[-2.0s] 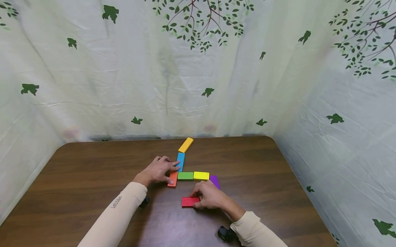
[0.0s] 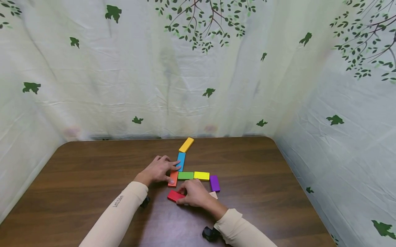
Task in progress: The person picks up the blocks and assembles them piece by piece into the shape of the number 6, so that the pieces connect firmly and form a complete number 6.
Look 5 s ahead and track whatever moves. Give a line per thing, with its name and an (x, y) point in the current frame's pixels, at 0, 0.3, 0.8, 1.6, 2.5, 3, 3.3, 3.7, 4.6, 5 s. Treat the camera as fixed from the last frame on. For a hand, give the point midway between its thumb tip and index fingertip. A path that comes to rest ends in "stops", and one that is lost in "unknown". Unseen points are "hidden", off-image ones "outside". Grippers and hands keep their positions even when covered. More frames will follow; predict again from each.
right hand: (171, 198) (169, 197) (168, 197) (168, 196) (163, 194) (163, 194) (163, 193) (173, 190) (196, 199) (198, 199)

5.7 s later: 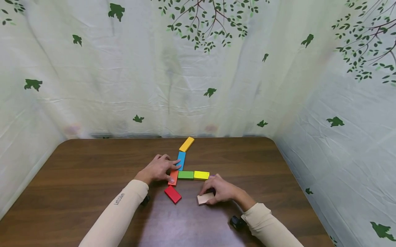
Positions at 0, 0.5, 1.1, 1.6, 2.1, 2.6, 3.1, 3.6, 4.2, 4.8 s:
plain wooden block: (205, 198) (198, 201) (191, 202) (188, 204) stops
right hand: (197, 199) (190, 201) (183, 203) (179, 205) (179, 205) (179, 205) (191, 192) (205, 183) (208, 183) (208, 183)

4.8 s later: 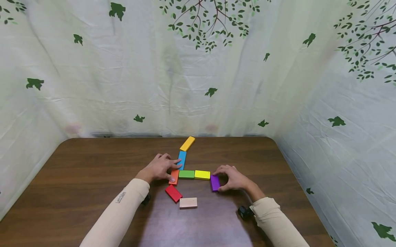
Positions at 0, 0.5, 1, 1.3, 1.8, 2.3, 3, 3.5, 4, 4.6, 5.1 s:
purple block: (215, 183) (215, 189) (210, 193) (207, 194) (203, 195) stops
right hand: (209, 183) (208, 189) (204, 193) (201, 195) (196, 196) (196, 197) (196, 196) (199, 181) (199, 175) stops

